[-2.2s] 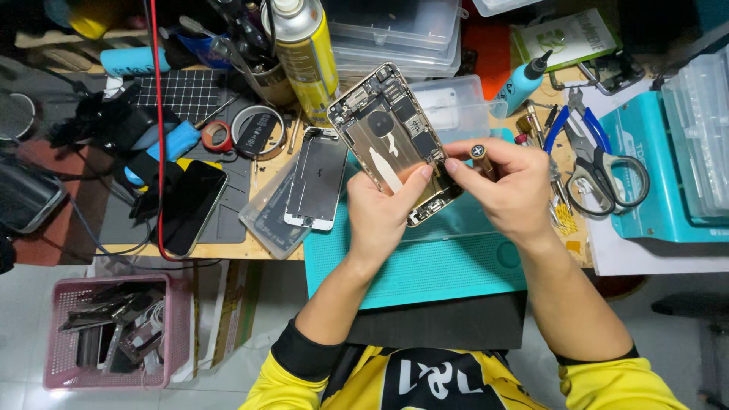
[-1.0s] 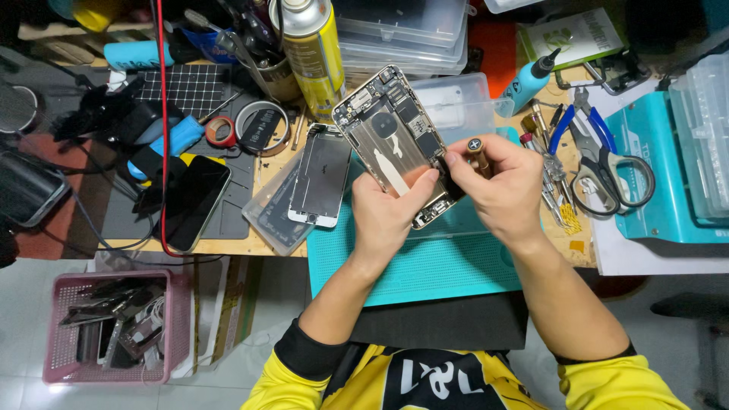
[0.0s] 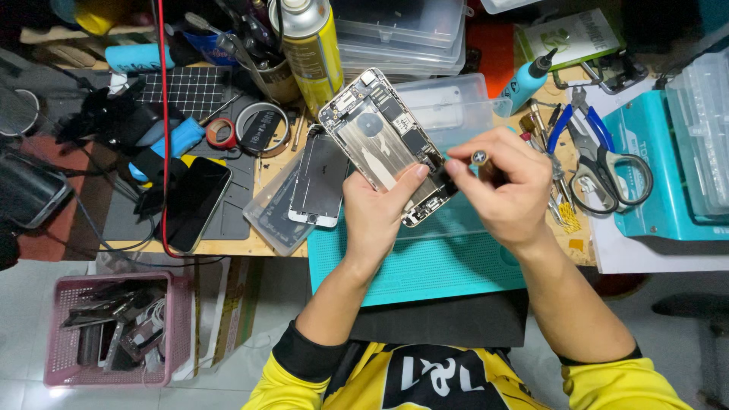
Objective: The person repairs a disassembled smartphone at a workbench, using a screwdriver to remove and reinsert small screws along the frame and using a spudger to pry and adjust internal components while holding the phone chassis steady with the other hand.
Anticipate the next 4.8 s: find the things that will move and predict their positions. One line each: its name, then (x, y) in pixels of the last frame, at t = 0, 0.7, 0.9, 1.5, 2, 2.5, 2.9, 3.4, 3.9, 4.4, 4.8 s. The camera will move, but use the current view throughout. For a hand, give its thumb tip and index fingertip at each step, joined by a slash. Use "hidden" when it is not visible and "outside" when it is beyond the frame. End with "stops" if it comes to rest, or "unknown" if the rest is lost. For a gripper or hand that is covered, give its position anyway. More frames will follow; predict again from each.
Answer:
opened gold smartphone chassis: (387, 146) (381, 146) (383, 147) (405, 147) (407, 144) (402, 144) (418, 147) (419, 139) (424, 150) (419, 162) (418, 167)
brass precision screwdriver: (486, 169) (466, 175) (468, 173) (475, 152) (471, 181) (463, 175) (474, 181) (480, 186) (478, 182) (473, 179) (471, 179)
left hand: (422, 169)/(420, 156) (421, 170)/(418, 163) (422, 171)/(418, 163) (431, 177)/(429, 164) (432, 174)/(432, 158) (440, 190)/(437, 164) (456, 216)/(433, 144) (461, 211)/(410, 121) (465, 213)/(413, 127) (465, 220)/(410, 127) (468, 223)/(409, 127)
right hand: (453, 162)/(457, 152) (440, 177)/(443, 173) (444, 175)/(449, 173) (452, 159)/(456, 160) (447, 166)/(455, 156) (445, 149)/(453, 138) (451, 155)/(459, 146) (461, 155)/(464, 151) (453, 161)/(459, 157) (446, 162)/(455, 161) (447, 160)/(456, 159)

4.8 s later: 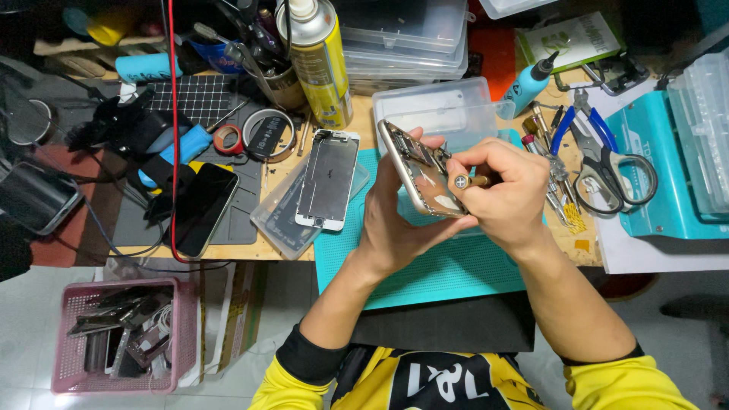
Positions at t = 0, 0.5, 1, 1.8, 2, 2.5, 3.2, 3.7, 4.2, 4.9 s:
opened gold smartphone chassis: (423, 170) (422, 166) (417, 168) (393, 155) (384, 152) (372, 157) (371, 158) (375, 161) (378, 161) (386, 162)
brass precision screwdriver: (475, 181) (473, 185) (470, 190) (452, 200) (438, 201) (422, 208) (428, 206) (455, 173) (451, 166) (453, 163)
left hand: (474, 225)/(413, 131) (470, 222)/(425, 140) (465, 222)/(417, 137) (426, 201)/(431, 170) (419, 184)/(426, 161) (408, 170)/(409, 151) (403, 171)/(400, 162) (406, 173)/(404, 164) (411, 176)/(408, 168) (421, 179)/(420, 167)
right hand: (451, 163)/(460, 162) (457, 164)/(458, 160) (449, 165)/(451, 154) (446, 174)/(435, 153) (432, 175)/(430, 154) (422, 178)/(418, 160) (419, 181)/(415, 165) (426, 171)/(426, 153) (425, 170)/(423, 160) (431, 171)/(427, 162)

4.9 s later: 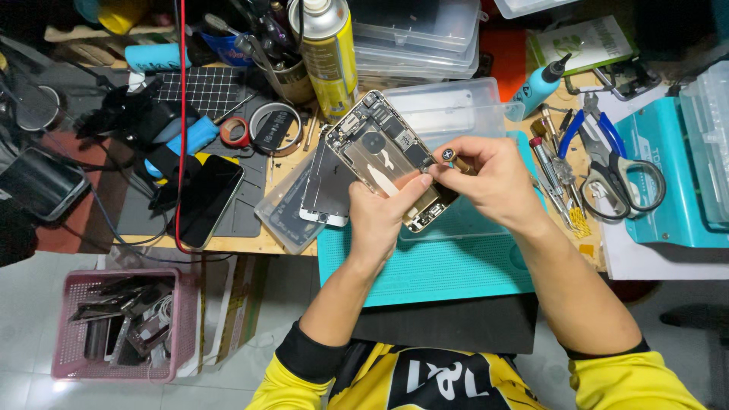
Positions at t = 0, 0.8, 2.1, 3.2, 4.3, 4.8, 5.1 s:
opened gold smartphone chassis: (392, 159) (377, 141) (396, 163) (411, 151) (393, 153) (404, 144) (361, 138)
brass precision screwdriver: (459, 163) (543, 168) (460, 165) (474, 157) (452, 165) (538, 151) (538, 160)
left hand: (427, 178)/(426, 166) (409, 162)/(403, 155) (430, 190)/(430, 181) (442, 177)/(439, 172) (419, 182)/(412, 173) (429, 174)/(424, 165) (392, 163)/(382, 147)
right hand: (437, 170)/(433, 161) (574, 139)/(532, 164) (437, 179)/(440, 178) (452, 169)/(452, 168) (430, 175)/(436, 178) (545, 132)/(504, 150) (567, 132)/(534, 154)

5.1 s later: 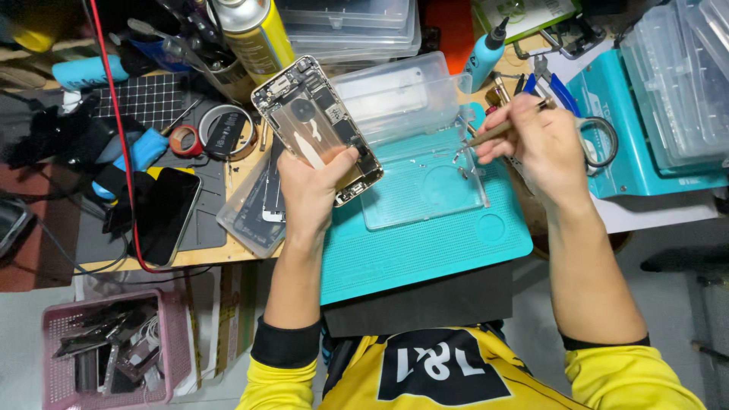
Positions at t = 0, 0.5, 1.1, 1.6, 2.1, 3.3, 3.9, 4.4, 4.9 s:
opened gold smartphone chassis: (318, 130) (313, 145) (309, 150) (319, 148) (334, 146) (346, 144) (349, 143) (345, 141) (319, 121)
brass precision screwdriver: (497, 131) (432, 153) (417, 152) (462, 129) (454, 140) (457, 145) (455, 146) (451, 140) (427, 108)
left hand: (352, 152)/(341, 137) (348, 164)/(338, 147) (345, 168)/(334, 153) (351, 165)/(340, 145) (370, 166)/(362, 148) (381, 160)/(371, 144) (383, 161)/(375, 146) (382, 159)/(373, 145) (359, 139)/(347, 124)
right hand: (520, 99)/(492, 125) (424, 167)/(432, 139) (411, 169)/(410, 126) (448, 139)/(487, 85) (439, 152)/(478, 88) (441, 155)/(475, 113) (438, 156)/(470, 115) (437, 151)/(468, 107) (413, 121)/(446, 66)

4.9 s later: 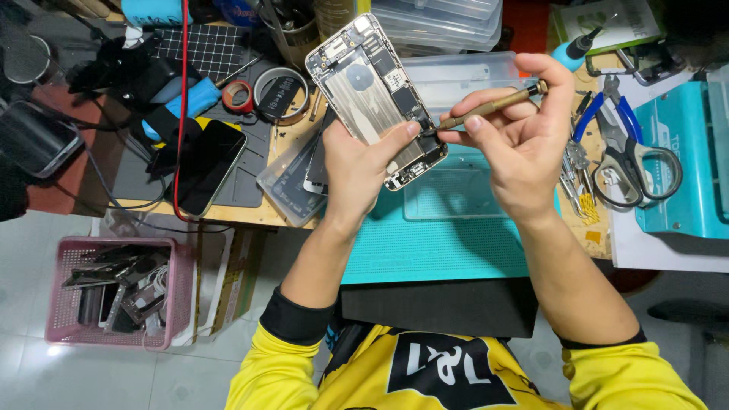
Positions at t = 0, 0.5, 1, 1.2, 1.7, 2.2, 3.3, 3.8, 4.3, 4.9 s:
opened gold smartphone chassis: (377, 101) (382, 104) (395, 101) (406, 104) (400, 103) (396, 106) (393, 109) (400, 112) (401, 116) (407, 119)
brass precision screwdriver: (490, 107) (495, 112) (476, 134) (490, 143) (489, 143) (482, 142) (483, 140) (537, 148) (551, 143) (531, 144)
left hand: (415, 126)/(404, 110) (419, 128)/(409, 109) (433, 123)/(423, 117) (442, 123)/(429, 116) (440, 119)/(428, 113) (436, 120)/(423, 113) (434, 127)/(425, 119) (438, 134)/(431, 126) (439, 144)/(432, 134) (446, 148)/(441, 135)
right hand: (473, 118)/(520, 67) (476, 121)/(523, 73) (447, 134)/(487, 99) (469, 138)/(501, 107) (477, 140)/(514, 117) (486, 150)/(502, 121) (471, 143)/(496, 106) (510, 144)/(577, 98) (529, 142)/(568, 110) (512, 147)/(540, 129)

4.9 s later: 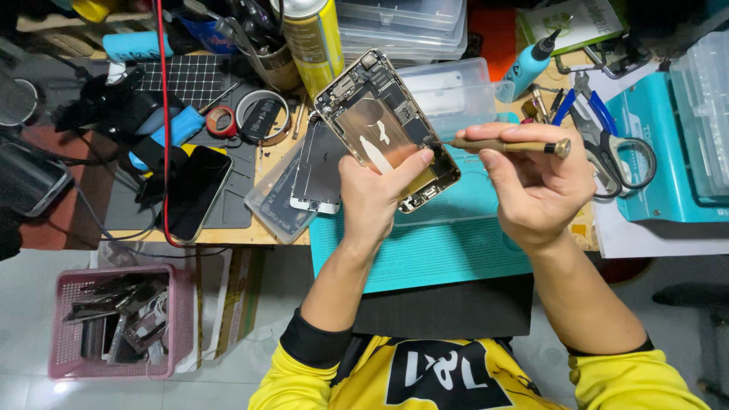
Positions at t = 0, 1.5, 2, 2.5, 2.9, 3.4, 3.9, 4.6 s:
opened gold smartphone chassis: (386, 130) (432, 126) (433, 129) (426, 124) (428, 113) (420, 115) (419, 118) (383, 106)
brass precision screwdriver: (506, 146) (500, 143) (500, 142) (496, 137) (499, 136) (488, 138) (485, 141) (566, 138)
left hand: (426, 156)/(421, 143) (459, 152)/(458, 144) (458, 154)/(461, 146) (445, 155)/(437, 131) (451, 148)/(435, 116) (446, 147)/(429, 111) (444, 149)/(420, 121) (406, 133)/(385, 104)
right hand: (488, 150)/(512, 131) (470, 151)/(470, 149) (468, 154)/(472, 149) (465, 151)/(465, 144) (466, 146)/(467, 136) (458, 146)/(460, 145) (455, 149)/(458, 146) (607, 91)/(541, 106)

